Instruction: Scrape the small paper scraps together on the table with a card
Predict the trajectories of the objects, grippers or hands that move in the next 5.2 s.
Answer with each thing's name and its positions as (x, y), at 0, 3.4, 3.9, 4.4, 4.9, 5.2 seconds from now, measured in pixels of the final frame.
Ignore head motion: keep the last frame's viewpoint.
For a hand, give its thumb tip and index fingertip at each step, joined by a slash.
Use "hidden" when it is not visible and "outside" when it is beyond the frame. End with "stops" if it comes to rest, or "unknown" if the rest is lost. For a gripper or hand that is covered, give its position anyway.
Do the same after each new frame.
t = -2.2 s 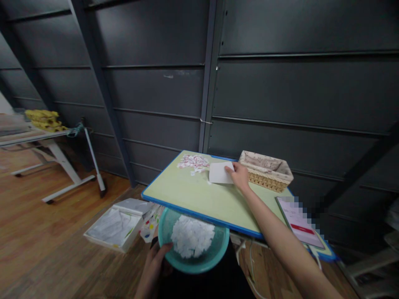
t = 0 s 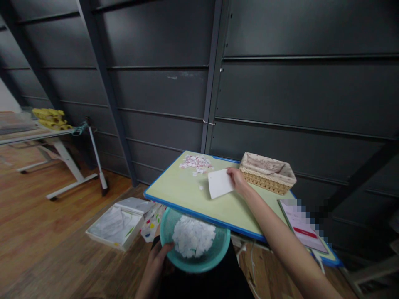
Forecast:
white card: (220, 183) (219, 182) (209, 196) (217, 182) (215, 177) (225, 179)
small white paper scrap: (201, 188) (204, 192) (194, 213) (195, 212) hidden hidden
right hand: (224, 170)/(224, 174) (221, 168)/(220, 172) (207, 182)/(209, 183) (218, 170)/(219, 172) (220, 169)/(220, 170) (228, 170)/(229, 172)

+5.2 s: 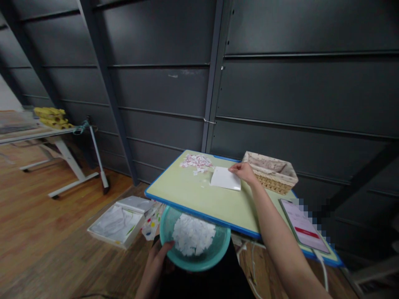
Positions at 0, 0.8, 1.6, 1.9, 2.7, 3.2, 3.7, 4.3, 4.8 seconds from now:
white card: (226, 179) (215, 182) (221, 172) (219, 176) (210, 172) (200, 172) (223, 182) stops
right hand: (229, 170)/(230, 172) (219, 173)/(220, 175) (227, 164)/(227, 166) (225, 168)/(224, 169) (218, 165)/(216, 166) (206, 164)/(204, 168) (226, 172)/(226, 174) (230, 175)/(229, 176) (228, 176)/(227, 176)

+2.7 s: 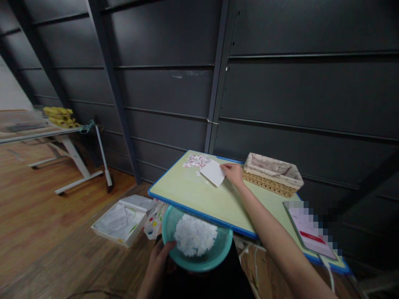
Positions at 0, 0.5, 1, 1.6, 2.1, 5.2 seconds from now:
white card: (213, 173) (203, 173) (226, 183) (231, 185) (228, 185) (222, 165)
right hand: (222, 166)/(220, 167) (210, 165)/(207, 168) (230, 173)/(230, 175) (233, 177)/(232, 177) (231, 177)/(230, 177) (230, 166)/(229, 165)

